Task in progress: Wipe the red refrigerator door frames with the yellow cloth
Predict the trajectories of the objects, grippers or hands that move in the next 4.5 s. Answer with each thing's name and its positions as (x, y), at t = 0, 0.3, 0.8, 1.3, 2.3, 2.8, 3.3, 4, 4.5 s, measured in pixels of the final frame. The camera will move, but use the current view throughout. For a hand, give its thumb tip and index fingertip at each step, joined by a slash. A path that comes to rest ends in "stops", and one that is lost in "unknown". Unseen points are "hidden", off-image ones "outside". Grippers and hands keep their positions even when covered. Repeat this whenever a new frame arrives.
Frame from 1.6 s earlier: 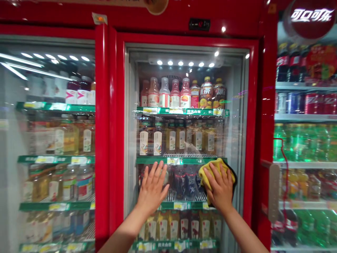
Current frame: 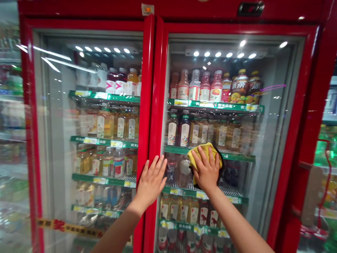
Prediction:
yellow cloth with black edging: (206, 161) (188, 172) (175, 170) (171, 166) (164, 166) (161, 158) (170, 160) (184, 177) (199, 177)
right hand: (193, 166)/(192, 152) (180, 182)/(173, 170) (166, 180)/(159, 168) (161, 176)/(155, 164) (156, 174)/(148, 169) (149, 171)/(146, 160) (160, 168)/(158, 156) (175, 187)/(171, 174) (189, 184)/(185, 169)

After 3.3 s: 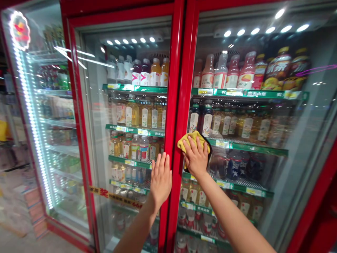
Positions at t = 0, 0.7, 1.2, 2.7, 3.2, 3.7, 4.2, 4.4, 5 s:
yellow cloth with black edging: (194, 146) (207, 163) (223, 164) (280, 171) (300, 181) (314, 181) (319, 175) (309, 193) (302, 208)
left hand: (168, 170)/(168, 156) (176, 179)/(178, 164) (185, 177)/(187, 162) (228, 179)/(234, 164) (240, 181)/(246, 166) (256, 184)/(267, 169) (270, 187)/(283, 172) (270, 189)/(283, 175) (267, 197)/(277, 181)
right hand: (184, 153)/(183, 142) (198, 171)/(195, 159) (211, 169)/(209, 156) (265, 174)/(269, 159) (285, 184)/(291, 166) (300, 185)/(303, 166) (310, 177)/(320, 162) (304, 193)/(310, 178) (293, 209)/(307, 198)

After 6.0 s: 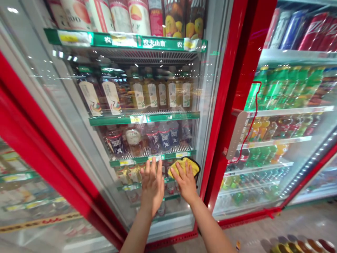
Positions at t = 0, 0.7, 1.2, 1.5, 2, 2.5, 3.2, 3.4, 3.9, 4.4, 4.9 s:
yellow cloth with black edging: (184, 170) (179, 170) (161, 179) (131, 186) (115, 188) (115, 194) (105, 195) (86, 181) (109, 204) (115, 190) (126, 197)
left hand: (160, 178)/(161, 162) (126, 193)/(128, 177) (102, 206)/(106, 188) (90, 214)/(94, 195) (78, 222)/(83, 203) (79, 222)/(91, 199) (81, 227)/(90, 203) (73, 232)/(73, 208) (88, 243)/(93, 219) (77, 223)/(73, 206) (85, 223)/(88, 203)
right hand: (183, 178)/(172, 168) (177, 178)/(167, 167) (159, 187)/(145, 178) (129, 194)/(113, 186) (112, 199)/(95, 194) (110, 207)/(93, 205) (104, 209)/(86, 210) (83, 197)/(59, 197) (105, 219)/(90, 221) (111, 204)/(95, 201) (123, 207)/(109, 205)

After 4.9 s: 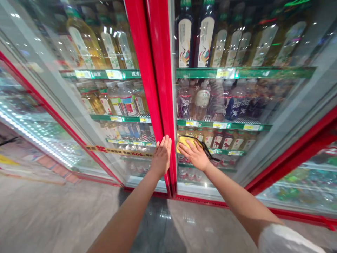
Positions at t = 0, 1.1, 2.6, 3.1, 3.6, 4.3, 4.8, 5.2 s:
yellow cloth with black edging: (191, 145) (221, 142) (269, 144) (285, 139) (282, 145) (255, 161) (239, 156) (208, 141)
left hand: (166, 153)/(171, 139) (187, 151)/(197, 137) (217, 151)/(230, 139) (223, 150)/(240, 139) (222, 151)/(239, 140) (218, 152)/(233, 144) (192, 153)/(205, 147) (170, 149)/(183, 141)
right hand: (188, 153)/(178, 148) (217, 150)/(206, 145) (263, 152)/(252, 146) (278, 152)/(278, 140) (274, 155)/(282, 142) (249, 161)/(271, 159) (232, 158)/(249, 151) (198, 149)/(198, 135)

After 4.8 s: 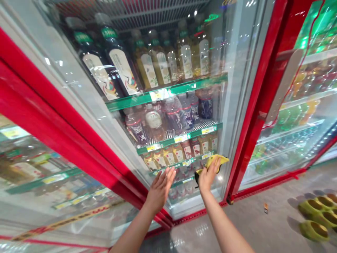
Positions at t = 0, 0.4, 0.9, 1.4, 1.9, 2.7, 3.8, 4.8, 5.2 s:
yellow cloth with black edging: (212, 166) (177, 165) (147, 174) (123, 175) (152, 196) (156, 187) (162, 182) (198, 169) (212, 162)
left hand: (166, 185)/(175, 173) (136, 195)/(146, 180) (113, 216)/(124, 198) (113, 214)/(110, 201) (115, 230)/(107, 213) (142, 216)/(136, 206) (147, 203)/(140, 195) (179, 181)/(177, 174) (191, 177)/(192, 171)
right hand: (207, 170)/(217, 158) (172, 176)/(164, 164) (141, 186)/(132, 181) (122, 191)/(104, 194) (156, 204)/(147, 207) (156, 202)/(148, 201) (160, 193)/(152, 192) (196, 174)/(190, 174) (208, 165)/(203, 164)

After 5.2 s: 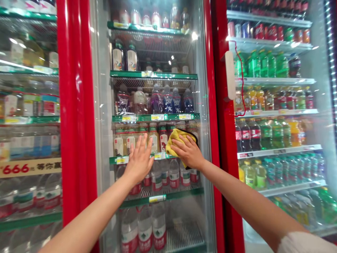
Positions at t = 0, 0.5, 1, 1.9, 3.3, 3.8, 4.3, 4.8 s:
yellow cloth with black edging: (182, 144) (207, 145) (213, 149) (196, 153) (114, 160) (99, 152) (106, 213) (113, 201)
left hand: (152, 155)/(153, 138) (165, 160)/(168, 143) (175, 170)/(179, 154) (142, 182)/(146, 165) (85, 214)/(89, 187) (64, 222)/(74, 191) (51, 241)/(65, 206) (56, 238)/(67, 206)
right hand: (178, 150)/(170, 144) (202, 150)/(196, 141) (207, 157)/(205, 145) (188, 159)/(182, 154) (104, 175)/(95, 176) (88, 164)/(76, 159) (108, 223)/(87, 231) (102, 222)/(91, 215)

